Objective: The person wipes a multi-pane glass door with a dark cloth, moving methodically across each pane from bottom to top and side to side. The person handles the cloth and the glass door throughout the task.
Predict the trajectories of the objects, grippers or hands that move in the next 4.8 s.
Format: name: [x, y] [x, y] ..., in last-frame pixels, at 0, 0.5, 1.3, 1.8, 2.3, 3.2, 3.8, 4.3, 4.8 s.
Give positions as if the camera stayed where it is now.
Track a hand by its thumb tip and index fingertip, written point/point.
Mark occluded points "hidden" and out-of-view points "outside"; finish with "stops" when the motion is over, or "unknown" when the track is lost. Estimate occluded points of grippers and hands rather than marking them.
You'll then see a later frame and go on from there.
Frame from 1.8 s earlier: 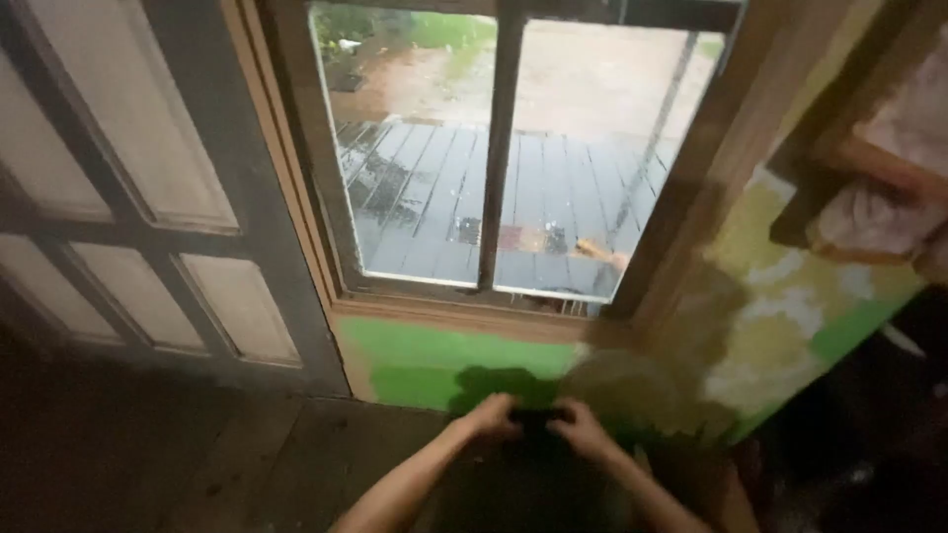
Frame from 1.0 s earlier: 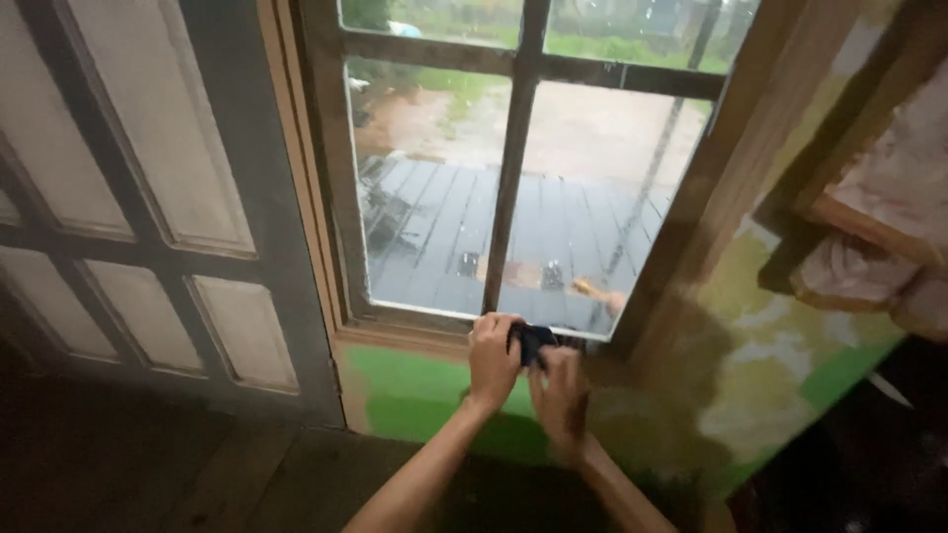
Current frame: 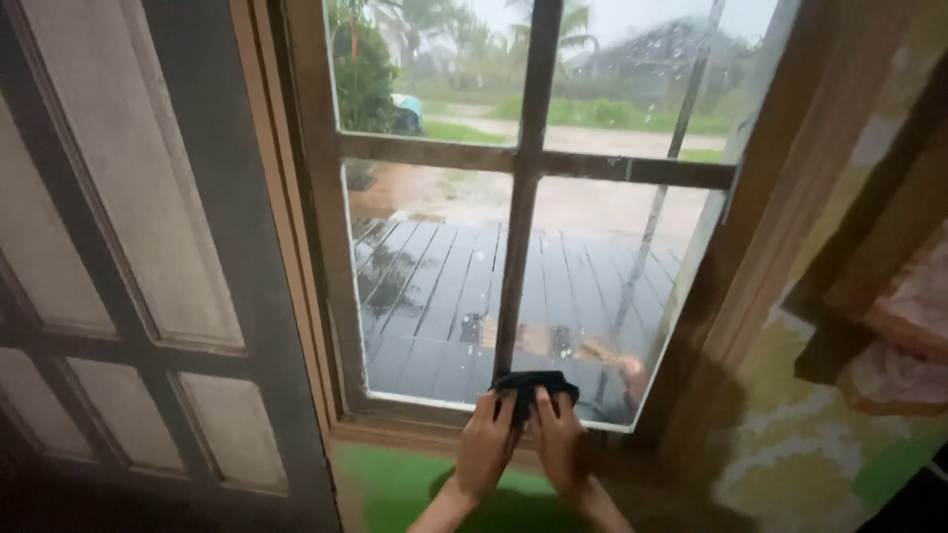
dark cleaning cloth: [533, 392] [547, 376] [592, 199] [576, 340] [571, 391] [642, 204] [650, 194] [644, 241] [644, 242]
left hand: [520, 421]/[515, 388] [526, 403]/[538, 368] [564, 233]/[585, 176] [550, 366]/[570, 327] [557, 414]/[567, 381] [619, 235]/[644, 183] [624, 229]/[647, 177] [619, 267]/[644, 223] [619, 272]/[646, 228]
right hand: [535, 407]/[539, 388] [542, 392]/[547, 370] [588, 224]/[594, 178] [574, 356]/[581, 331] [565, 412]/[576, 385] [641, 228]/[648, 187] [645, 222]/[651, 179] [645, 261]/[645, 227] [641, 264]/[642, 231]

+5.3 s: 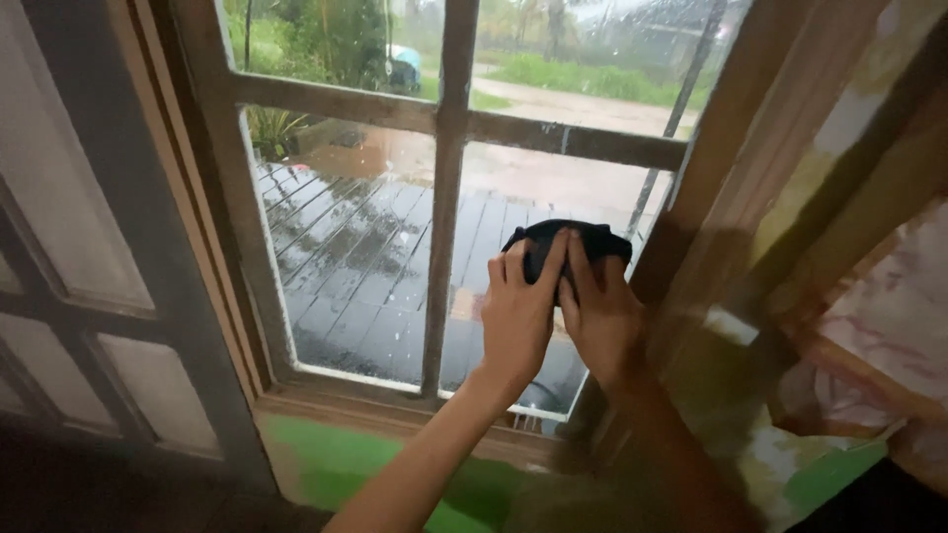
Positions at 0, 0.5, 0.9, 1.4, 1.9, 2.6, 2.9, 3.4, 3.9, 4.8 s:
dark cleaning cloth: [567, 250] [571, 253] [571, 253] [583, 274] [624, 206] [562, 413] [533, 404] [552, 224] [597, 125] [568, 397]
left hand: [538, 281]/[565, 233] [542, 281]/[568, 236] [539, 281]/[569, 237] [561, 300]/[589, 257] [599, 248]/[620, 187] [541, 434]/[558, 403] [516, 434]/[524, 393] [532, 247]/[546, 202] [553, 149]/[582, 97] [552, 415]/[561, 391]
right hand: [563, 278]/[567, 235] [568, 280]/[571, 239] [569, 280]/[570, 240] [583, 305]/[588, 260] [608, 239]/[622, 190] [559, 427]/[567, 403] [531, 431]/[535, 397] [549, 263]/[556, 202] [582, 157]/[596, 102] [548, 410]/[568, 383]

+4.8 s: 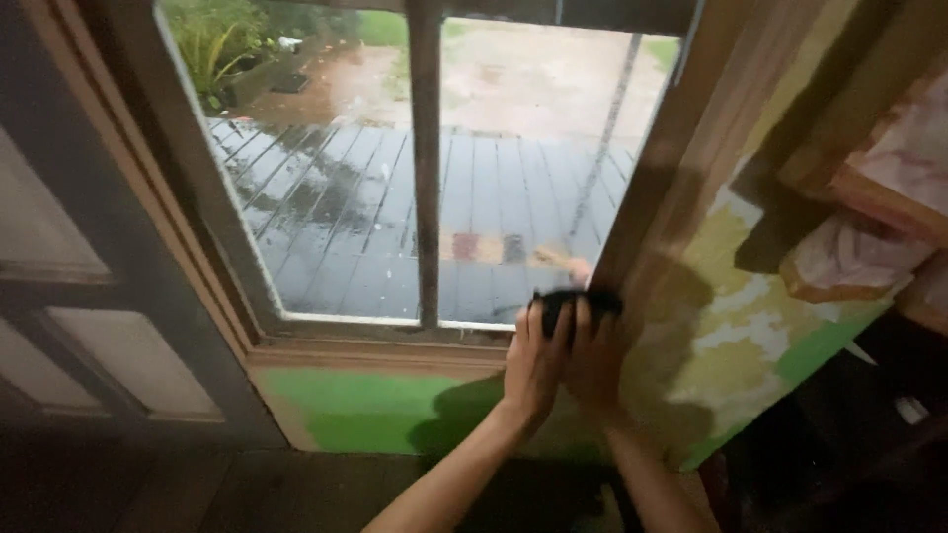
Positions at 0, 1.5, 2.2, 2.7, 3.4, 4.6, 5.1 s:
dark cleaning cloth: [575, 311] [405, 79] [377, 313] [414, 302] [323, 191] [207, 175] outside
left hand: [560, 331]/[568, 305] [398, 144]/[376, 53] [359, 340]/[359, 301] [418, 319]/[401, 294] [315, 222]/[298, 169] [194, 209]/[176, 149] [98, 6]/outside
right hand: [554, 327]/[573, 298] [407, 131]/[393, 58] [384, 329]/[374, 306] [424, 324]/[421, 298] [333, 214]/[317, 175] [234, 198]/[198, 166] outside

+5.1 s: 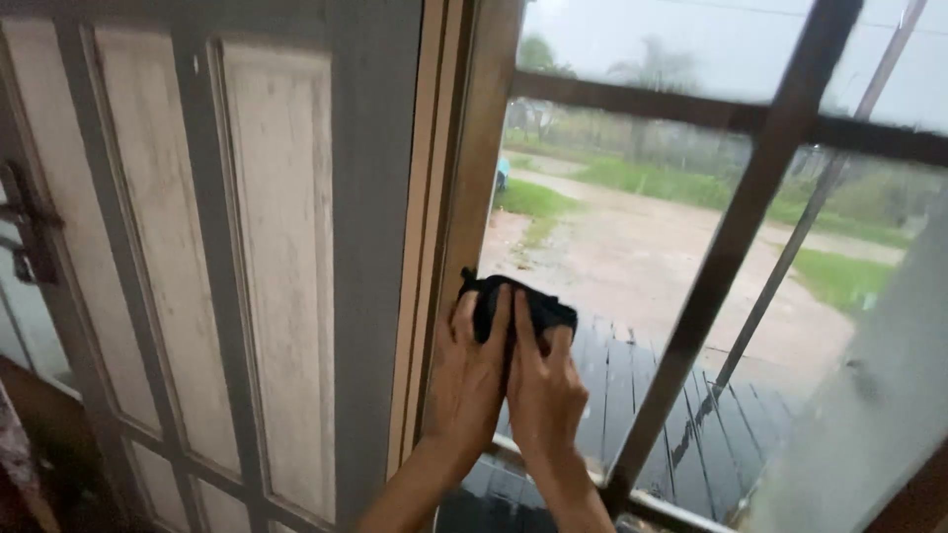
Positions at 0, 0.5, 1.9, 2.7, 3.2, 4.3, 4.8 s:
dark cleaning cloth: [518, 309] [553, 136] outside hidden outside hidden hidden
left hand: [488, 351]/[504, 287] [505, 233]/[536, 93] outside unknown
right hand: [525, 338]/[522, 299] [576, 171]/[549, 97] outside unknown

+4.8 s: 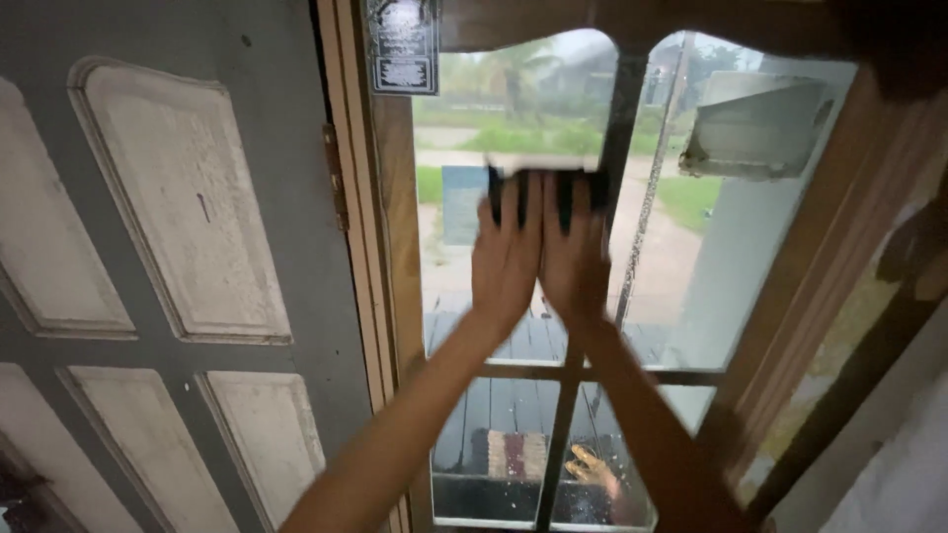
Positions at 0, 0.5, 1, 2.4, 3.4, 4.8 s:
dark cleaning cloth: [548, 197] [549, 284] [554, 176] [479, 379] [458, 307] [644, 276]
left hand: [522, 224]/[535, 177] [514, 310]/[538, 267] [521, 210]/[539, 165] [454, 406]/[472, 369] [442, 320]/[447, 293] [626, 297]/[640, 266]
right hand: [554, 218]/[555, 180] [546, 294]/[559, 263] [560, 210]/[558, 161] [483, 386]/[485, 364] [458, 308]/[472, 285] [642, 298]/[658, 257]

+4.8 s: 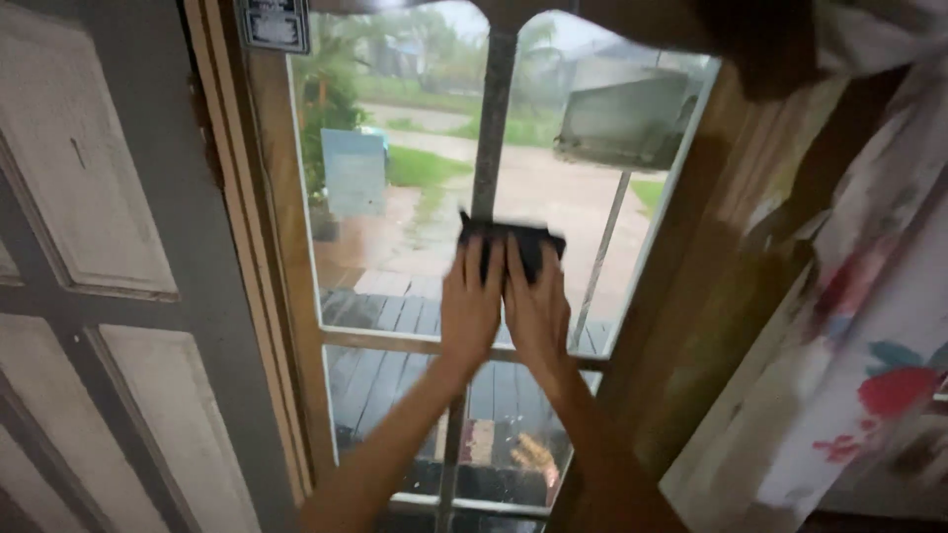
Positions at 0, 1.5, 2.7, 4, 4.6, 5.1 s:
dark cleaning cloth: [511, 252] [639, 64] [669, 61] [671, 127] [616, 26] [662, 161]
left hand: [494, 271]/[504, 240] [602, 111]/[627, 54] [636, 102]/[660, 54] [635, 165]/[664, 114] [601, 79]/[614, 26] [635, 198]/[662, 160]
right hand: [510, 274]/[527, 234] [634, 101]/[644, 49] [652, 95]/[680, 42] [658, 164]/[679, 108] [621, 73]/[627, 20] [646, 199]/[664, 158]

